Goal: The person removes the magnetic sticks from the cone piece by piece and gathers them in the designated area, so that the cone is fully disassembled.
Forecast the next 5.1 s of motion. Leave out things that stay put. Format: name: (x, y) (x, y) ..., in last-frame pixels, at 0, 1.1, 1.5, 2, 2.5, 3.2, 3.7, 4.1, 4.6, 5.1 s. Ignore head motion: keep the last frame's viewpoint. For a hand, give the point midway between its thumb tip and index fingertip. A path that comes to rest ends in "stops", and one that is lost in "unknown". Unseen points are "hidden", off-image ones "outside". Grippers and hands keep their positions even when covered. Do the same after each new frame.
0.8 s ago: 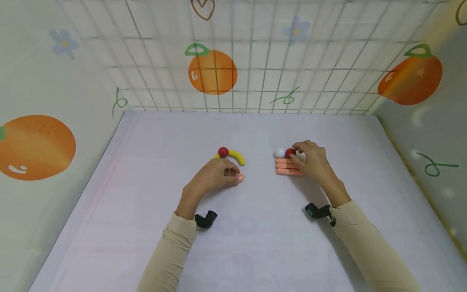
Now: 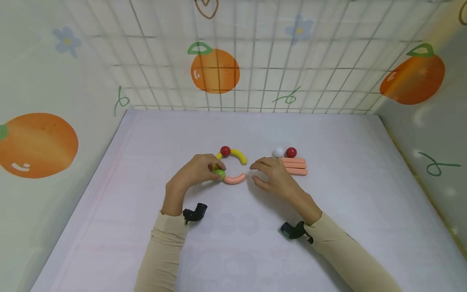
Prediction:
curved pink stick: (235, 180) (237, 185) (253, 180) (277, 178) (288, 178) (292, 178) stops
green ball: (220, 174) (219, 173) (220, 172) (220, 172) (221, 172) (225, 172) (229, 174) (229, 174) (238, 172) (241, 173)
curved yellow stick: (218, 157) (218, 157) (218, 157) (218, 157) (218, 157) (218, 157) (218, 157) (222, 167) (229, 169) (228, 168)
left hand: (221, 174) (222, 173) (222, 173) (223, 173) (223, 173) (227, 173) (227, 165) (221, 167) (229, 169) (230, 170)
right hand: (250, 174) (238, 185) (254, 183) (278, 181) (289, 179) (292, 179) (287, 177) (263, 178) (242, 172) (240, 174)

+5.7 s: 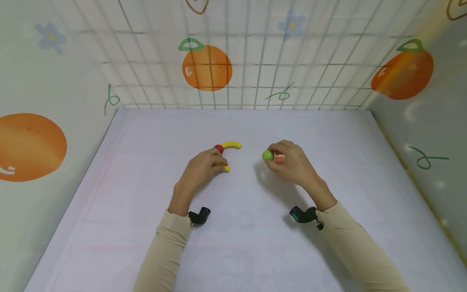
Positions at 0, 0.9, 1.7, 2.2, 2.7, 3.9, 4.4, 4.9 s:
green ball: (268, 156) (295, 145) (296, 147) stops
curved yellow stick: (224, 167) (225, 167) (225, 167) (225, 167) (233, 169) (232, 170) (233, 170) (236, 172)
red ball: (218, 149) (218, 149) (218, 149) (218, 149) hidden (224, 158) (225, 158) (227, 161)
left hand: (225, 169) (225, 169) (225, 169) (225, 168) (232, 164) (225, 158) (226, 159) (229, 161)
right hand: (265, 158) (293, 144) (295, 147) (296, 145) (278, 154) (233, 169) (233, 171) (236, 173)

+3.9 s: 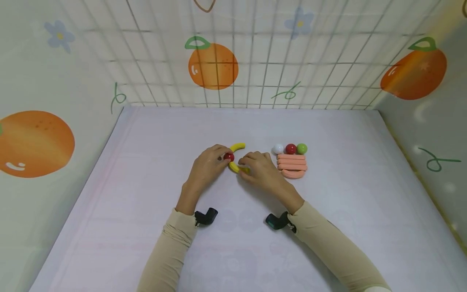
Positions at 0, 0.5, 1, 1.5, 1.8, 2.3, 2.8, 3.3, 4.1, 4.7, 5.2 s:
curved yellow stick: (238, 170) (239, 170) (242, 172) (244, 180) (255, 176) (275, 176) (287, 179) (292, 181) (292, 181) (295, 181) (298, 180)
red ball: (229, 157) (230, 158) (232, 160) (234, 160) (233, 160) (233, 160) (234, 160) (234, 160) (234, 160) (238, 164) (238, 164)
right hand: (238, 169) (238, 170) (241, 172) (244, 180) (254, 178) (274, 179) (287, 182) (293, 183) (293, 183) (266, 174) (248, 164)

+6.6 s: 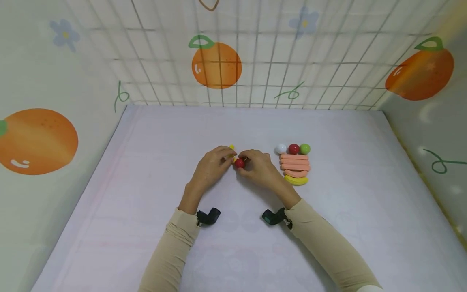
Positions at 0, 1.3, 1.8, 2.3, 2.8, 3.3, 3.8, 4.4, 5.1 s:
red ball: (239, 163) (253, 163) (262, 163) (268, 161) (274, 161) (280, 159) (285, 157) (293, 156) (299, 154)
right hand: (237, 164) (250, 165) (260, 164) (265, 163) (272, 163) (277, 161) (282, 160) (289, 159) (297, 156)

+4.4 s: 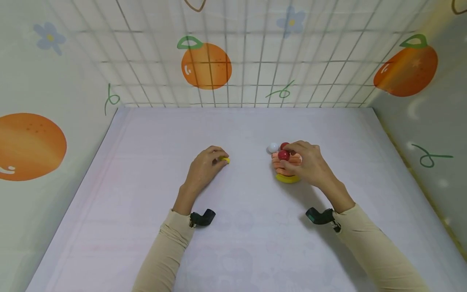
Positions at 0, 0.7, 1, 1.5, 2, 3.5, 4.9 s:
red ball: (284, 155) (290, 152) (294, 151) (299, 151) (304, 150) (309, 148) (308, 154)
right hand: (280, 158) (288, 154) (291, 153) (297, 153) (302, 151) (307, 148) (257, 159)

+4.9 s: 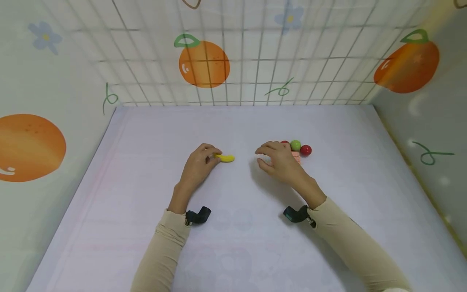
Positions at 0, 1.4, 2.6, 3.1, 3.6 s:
curved yellow stick: (224, 158) (263, 161) (287, 181) (288, 183) (290, 184)
left hand: (220, 157) (223, 159) (241, 164) (262, 174) (272, 180)
right hand: (256, 158) (266, 164) (291, 186) stops

